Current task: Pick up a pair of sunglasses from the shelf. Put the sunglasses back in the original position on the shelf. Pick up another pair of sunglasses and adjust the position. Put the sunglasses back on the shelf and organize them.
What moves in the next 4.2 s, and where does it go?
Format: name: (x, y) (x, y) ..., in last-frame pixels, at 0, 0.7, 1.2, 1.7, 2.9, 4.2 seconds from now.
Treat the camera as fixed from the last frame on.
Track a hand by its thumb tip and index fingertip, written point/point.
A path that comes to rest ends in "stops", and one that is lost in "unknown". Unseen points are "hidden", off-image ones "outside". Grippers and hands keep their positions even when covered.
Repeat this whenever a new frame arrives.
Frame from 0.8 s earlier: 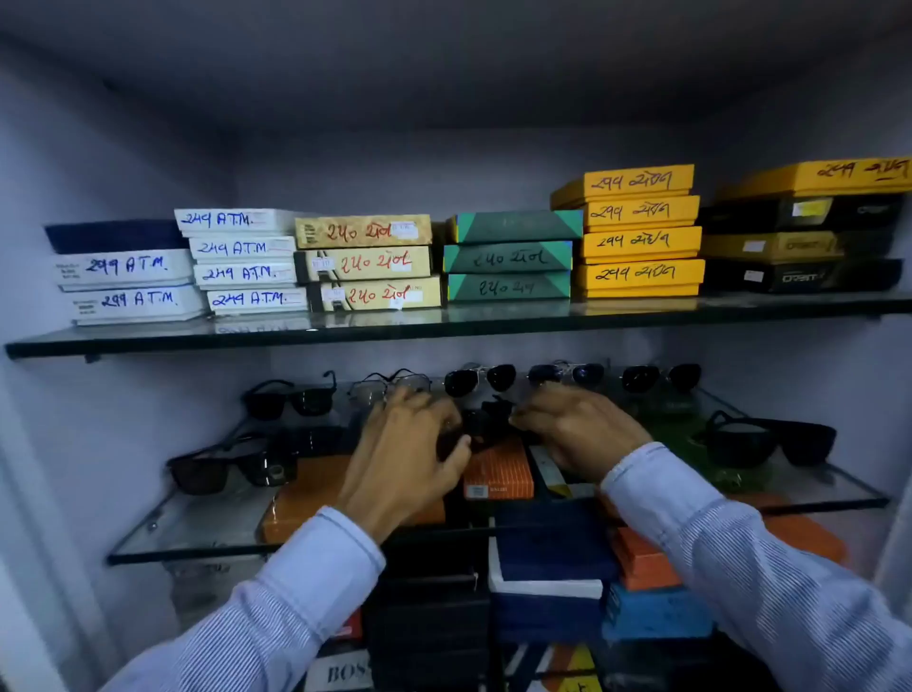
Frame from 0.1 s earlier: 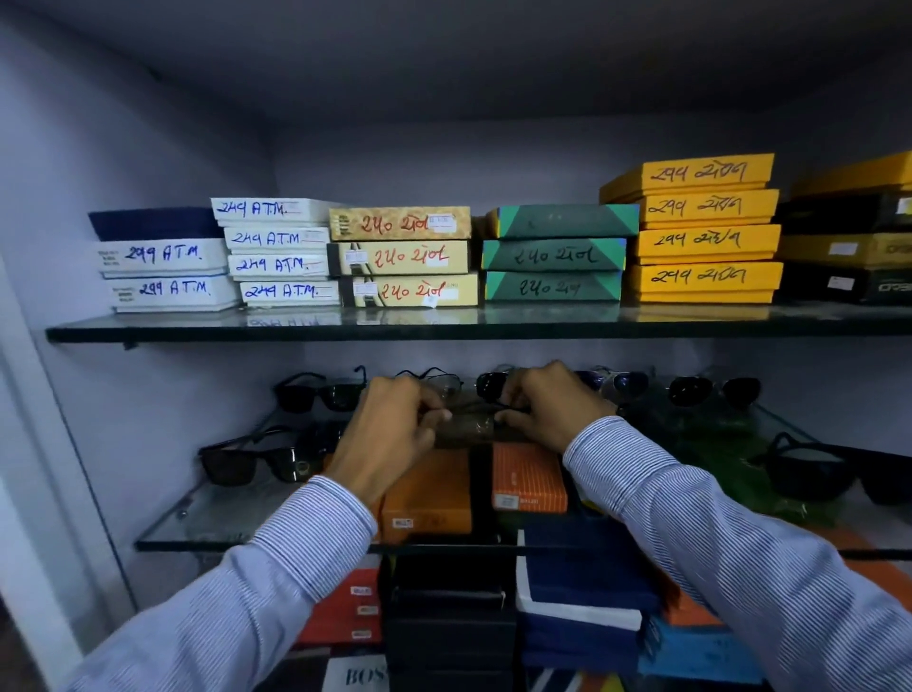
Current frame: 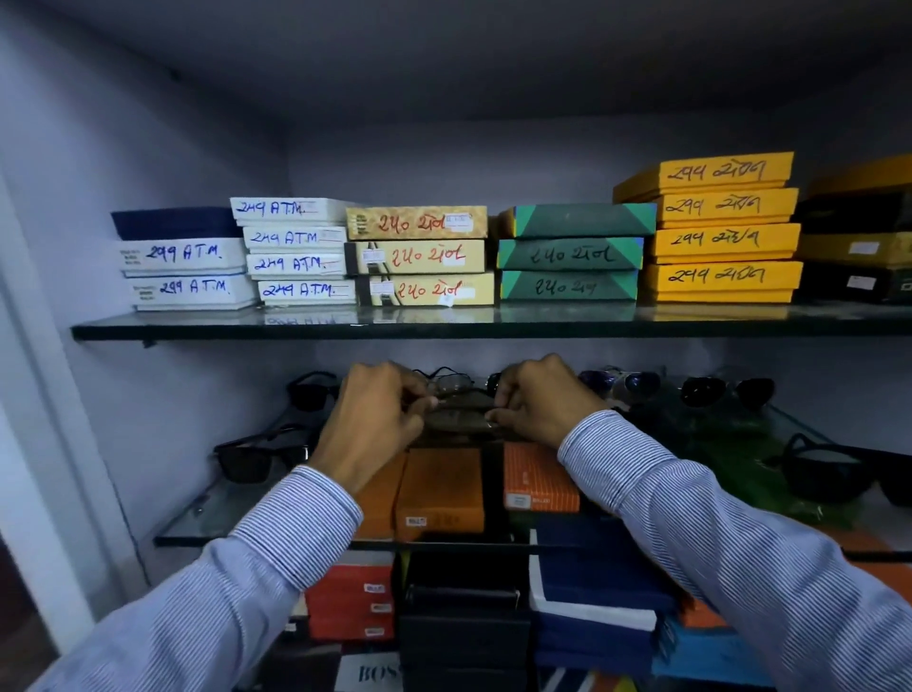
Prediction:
brown-tinted sunglasses: (459, 419) (399, 463) (401, 468) (433, 466) stops
dark thin-framed sunglasses: hidden hidden hidden (550, 421) (562, 456) (562, 475)
left hand: (429, 404)/(431, 396) (368, 419)/(359, 407) (376, 428)/(364, 412) (482, 395)/(462, 393) (515, 425)/(496, 424) (611, 409)/(606, 408)
right hand: (491, 418)/(499, 411) (457, 425)/(480, 417) (461, 431)/(485, 423) (572, 430)/(589, 402) (595, 427)/(602, 422) (637, 440)/(651, 408)

